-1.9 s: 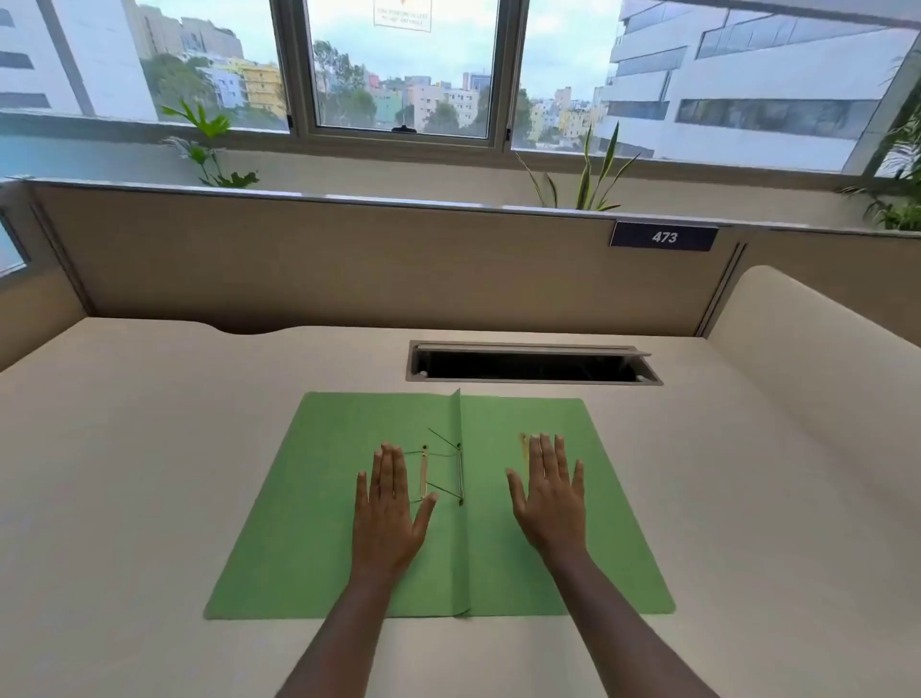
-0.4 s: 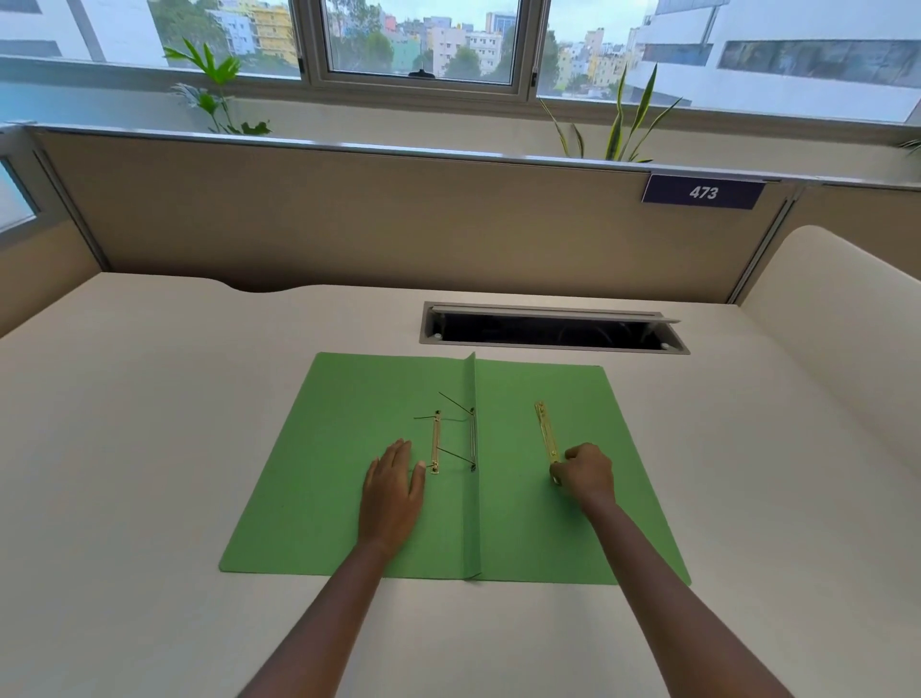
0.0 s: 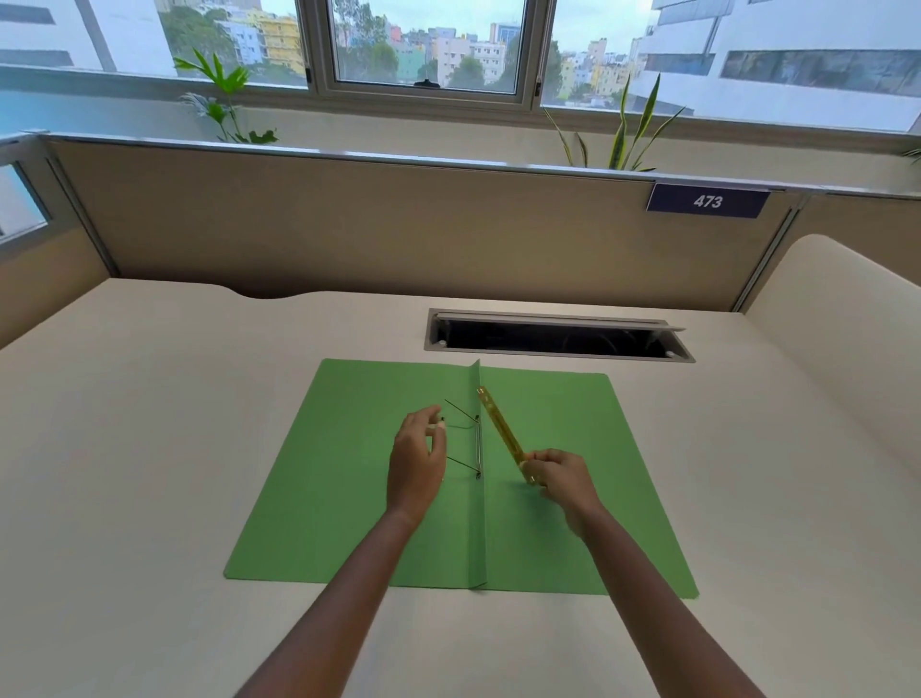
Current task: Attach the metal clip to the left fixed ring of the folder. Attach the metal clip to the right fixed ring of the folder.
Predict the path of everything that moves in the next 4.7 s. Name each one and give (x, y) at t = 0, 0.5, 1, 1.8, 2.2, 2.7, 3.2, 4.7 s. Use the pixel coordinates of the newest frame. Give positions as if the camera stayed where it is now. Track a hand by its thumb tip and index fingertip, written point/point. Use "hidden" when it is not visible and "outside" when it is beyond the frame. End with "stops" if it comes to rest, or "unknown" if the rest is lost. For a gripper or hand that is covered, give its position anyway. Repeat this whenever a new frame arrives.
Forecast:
gold metal clip bar: (507, 433) (485, 443) (484, 430) (475, 430) (478, 435) (481, 428) (480, 443) (494, 465)
left hand: (436, 423)/(436, 406) (451, 409)/(466, 414) (452, 393)/(475, 400) (463, 400)/(477, 402) (453, 458)/(463, 451) (477, 450)/(480, 448) (463, 459)/(465, 447) (478, 461)/(486, 447)
right hand: (524, 467)/(518, 463) (495, 458)/(489, 459) (492, 444)/(485, 444) (479, 437)/(477, 438) (481, 445)/(478, 445) (484, 431)/(485, 436) (480, 450)/(479, 456) (495, 421)/(497, 422)

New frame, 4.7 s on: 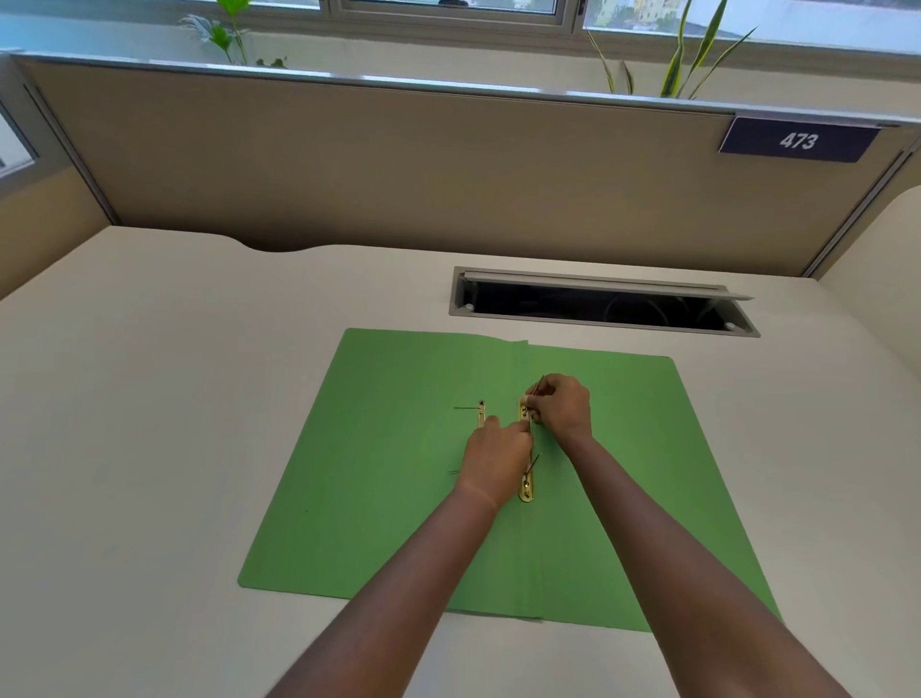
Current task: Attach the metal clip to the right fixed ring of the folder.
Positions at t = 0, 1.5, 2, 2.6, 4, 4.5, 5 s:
left hand: (510, 447)/(519, 430) (526, 462)/(527, 427) (525, 463)/(526, 428) (526, 463)/(527, 428) (527, 464)/(527, 428) (520, 458)/(528, 429) (518, 458)/(522, 423)
right hand: (528, 401)/(530, 402) (535, 488)/(533, 484) (510, 531)/(520, 531) (535, 550)/(535, 530) (542, 499)/(538, 494) (530, 507)/(524, 478) (566, 524)/(564, 506)

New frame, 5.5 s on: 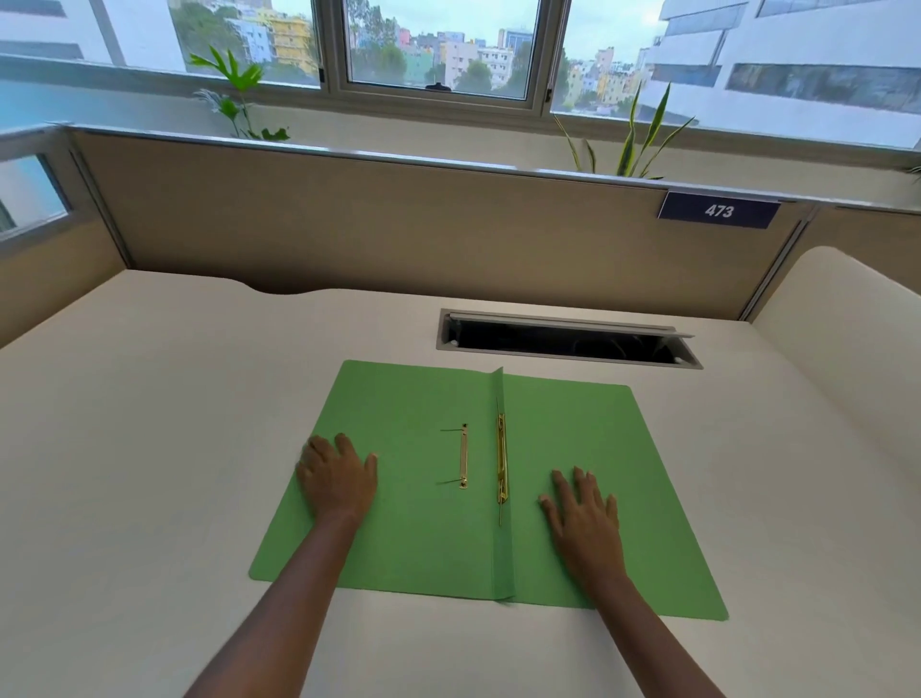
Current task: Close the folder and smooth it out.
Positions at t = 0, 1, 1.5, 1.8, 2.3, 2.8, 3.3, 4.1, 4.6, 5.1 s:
green paper folder: (492, 478) (492, 481) (502, 452) (567, 477) (602, 480) (590, 482) (590, 453) (485, 357) (401, 343) (376, 339)
left hand: (369, 454)/(332, 437) (315, 446)/(296, 458) (383, 315)/(396, 326) (543, 356)/(557, 361) (527, 477)/(524, 465) (523, 486)/(506, 477) (531, 442)/(535, 435) (392, 394)/(401, 376) (310, 371)/(321, 356) (294, 363)/(300, 350)
right hand: (552, 499)/(559, 466) (555, 499)/(561, 466) (569, 457)/(577, 445) (651, 392)/(626, 402) (697, 464)/(713, 458) (614, 520)/(612, 475) (645, 480)/(666, 463) (548, 407)/(553, 396) (448, 379)/(461, 374) (419, 365)/(437, 365)

